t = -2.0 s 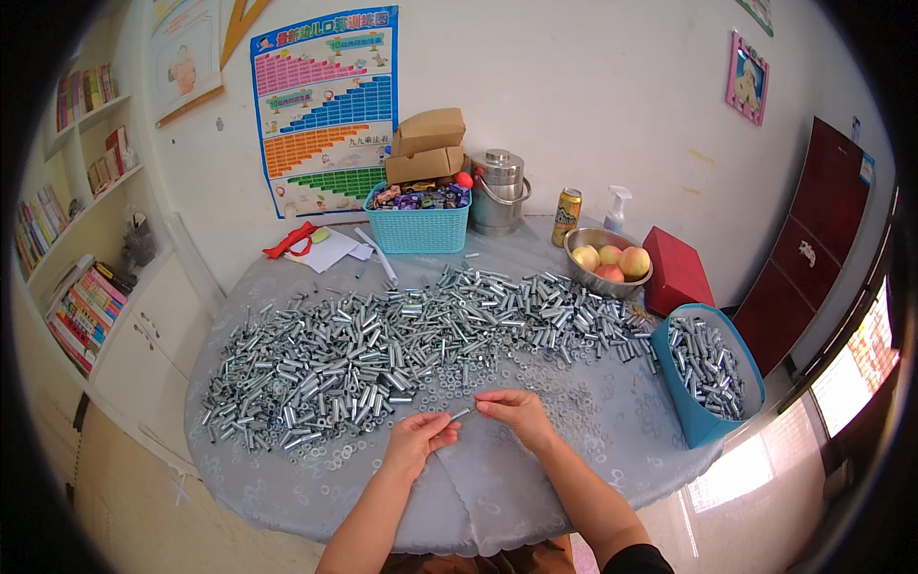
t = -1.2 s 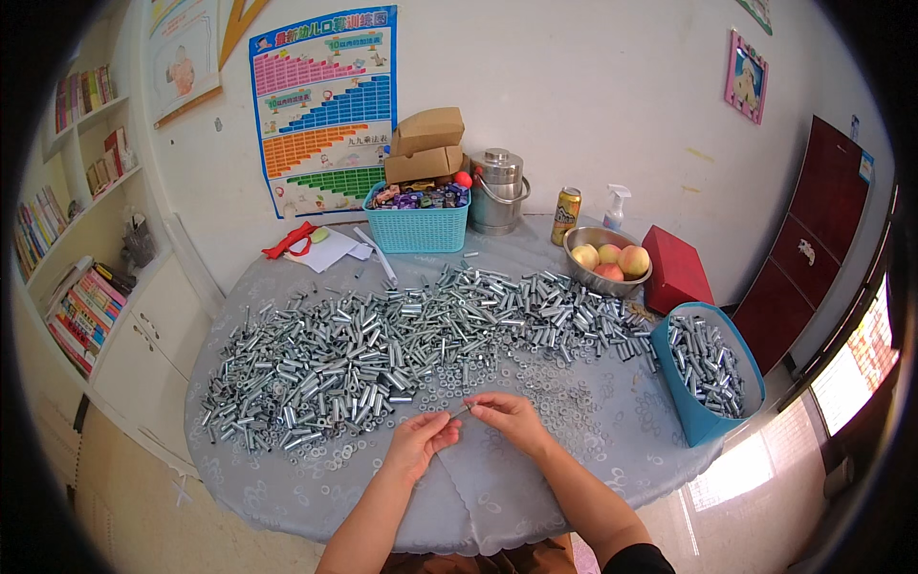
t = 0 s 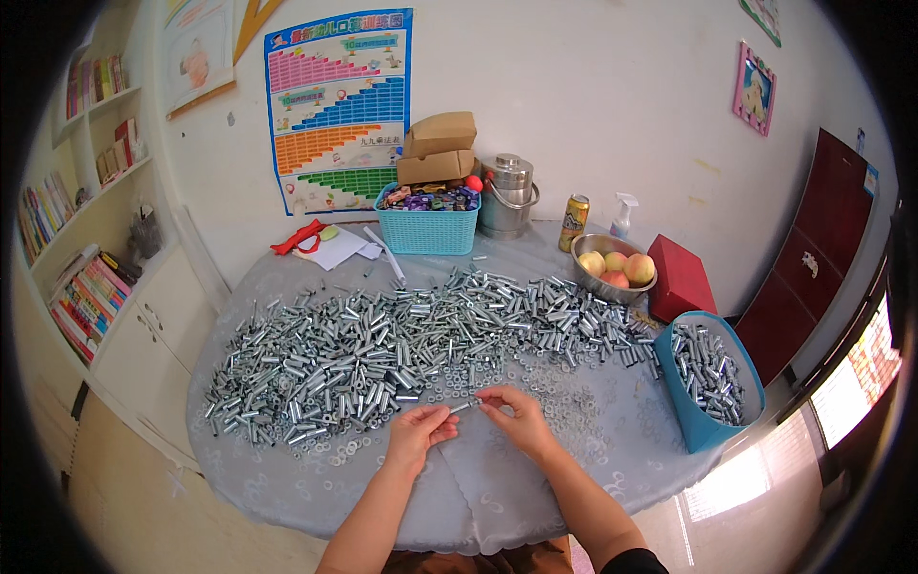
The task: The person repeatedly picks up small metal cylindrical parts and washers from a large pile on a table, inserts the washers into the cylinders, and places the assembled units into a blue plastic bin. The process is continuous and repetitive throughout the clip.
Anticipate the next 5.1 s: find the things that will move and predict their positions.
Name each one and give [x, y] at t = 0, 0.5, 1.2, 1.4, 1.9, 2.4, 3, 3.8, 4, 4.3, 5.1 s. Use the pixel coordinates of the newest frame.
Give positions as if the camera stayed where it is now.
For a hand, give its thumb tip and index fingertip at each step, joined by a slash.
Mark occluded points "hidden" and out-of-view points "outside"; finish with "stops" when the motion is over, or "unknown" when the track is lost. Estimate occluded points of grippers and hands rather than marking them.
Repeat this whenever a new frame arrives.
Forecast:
metal bolt with sleeve: [460, 408] [470, 415] [460, 408] [462, 407] [468, 411] [602, 352] hidden hidden hidden hidden hidden
metal cylindrical sleeve: hidden hidden hidden hidden hidden hidden hidden [487, 325] [479, 327] [505, 342] [500, 391]
left hand: [443, 411]/[447, 410] [454, 417]/[457, 414] [445, 411]/[447, 408] [446, 412]/[448, 409] [450, 414]/[452, 410] [430, 404]/[432, 393] [416, 399]/[420, 391] [426, 402]/[431, 393] [425, 403]/[432, 394] [432, 405]/[438, 396] [437, 407]/[441, 404]
right hand: [484, 408]/[481, 395] [492, 403]/[488, 415] [494, 404]/[483, 409] [493, 404]/[483, 409] [492, 401]/[480, 399] [601, 359]/[602, 350] [616, 360]/[614, 353] [484, 331]/[492, 322] [479, 333]/[486, 326] [503, 345]/[511, 338] [501, 391]/[494, 381]

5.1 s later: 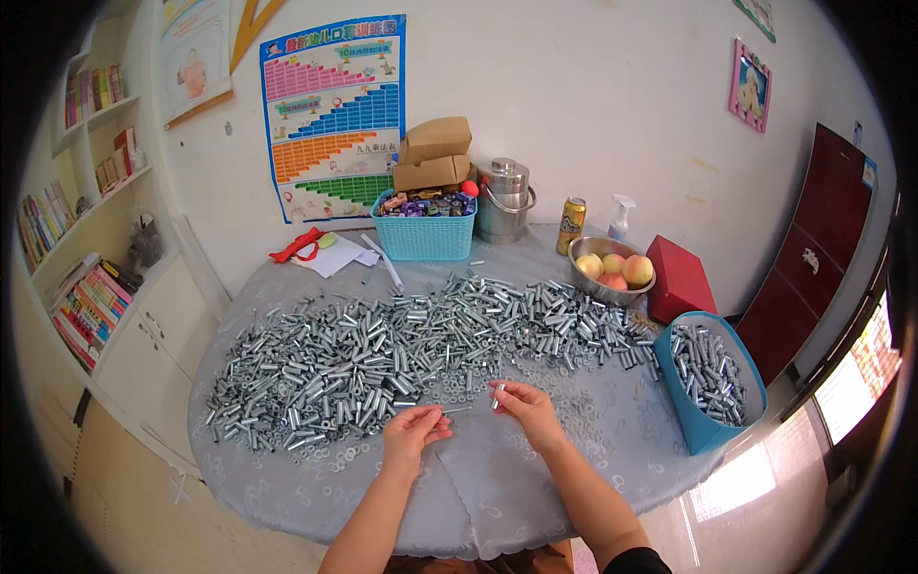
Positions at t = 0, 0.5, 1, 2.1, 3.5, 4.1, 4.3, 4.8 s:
metal cylindrical sleeve: [498, 396] [482, 403] [471, 417] [459, 412] stops
left hand: [435, 413]/[439, 409] [438, 413]/[442, 411] [452, 424]/[458, 417] [444, 419]/[448, 413] stops
right hand: [499, 396]/[492, 386] [487, 409]/[480, 394] [475, 424]/[466, 410] [514, 400]/[517, 394] [514, 393]/[512, 386] [496, 405]/[497, 399] [481, 408]/[478, 401] [487, 414]/[486, 402]

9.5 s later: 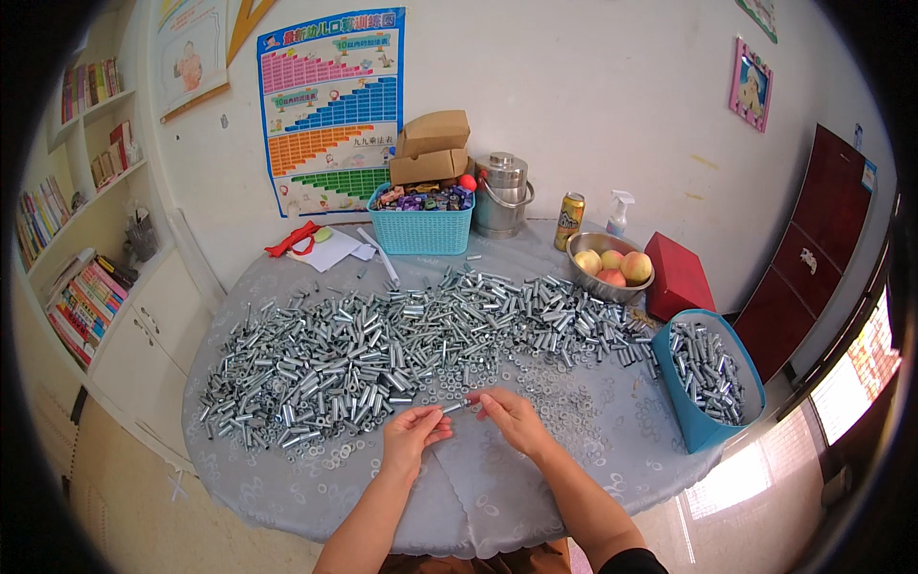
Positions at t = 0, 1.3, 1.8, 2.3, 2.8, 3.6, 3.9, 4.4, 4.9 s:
metal bolt: [449, 409] [715, 348] hidden hidden hidden hidden hidden hidden hidden
metal cylindrical sleeve: [453, 408] [715, 348] hidden hidden hidden hidden hidden hidden hidden
metal bolt: hidden hidden hidden hidden [419, 406] [448, 407] [454, 409] [459, 418] [453, 410]
metal cylindrical sleeve: hidden hidden hidden hidden [414, 384] [484, 386] [491, 389] [472, 412] [453, 410]
left hand: [435, 414]/[440, 409] [428, 407]/[433, 401] [417, 402]/[423, 398] [427, 405]/[433, 399] [421, 404]/[427, 398] [435, 409]/[438, 407] [433, 411]/[437, 410] [451, 420]/[457, 418] [436, 414]/[441, 407]
right hand: [486, 395]/[473, 401] [711, 355]/[714, 350] [574, 362]/[580, 356] [521, 359]/[526, 353] [425, 385]/[414, 378] [484, 400]/[487, 385] [493, 396]/[491, 384] [468, 422]/[463, 408] [533, 391]/[531, 383]

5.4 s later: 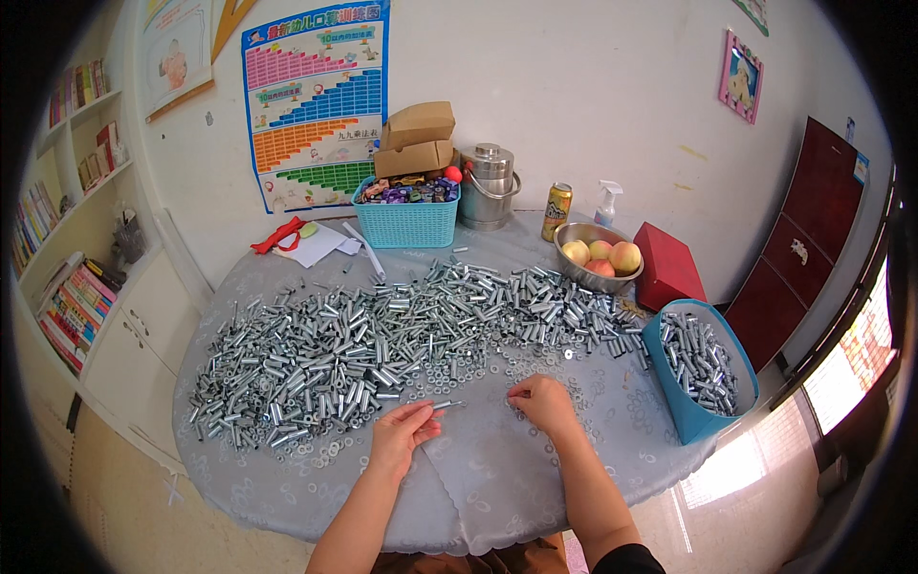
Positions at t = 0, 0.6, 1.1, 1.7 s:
small metal washer: hidden hidden [517, 403] [470, 407]
right hand: [514, 401]/[515, 392] [528, 403]/[524, 393] [522, 405]/[522, 399] [478, 405]/[477, 400]

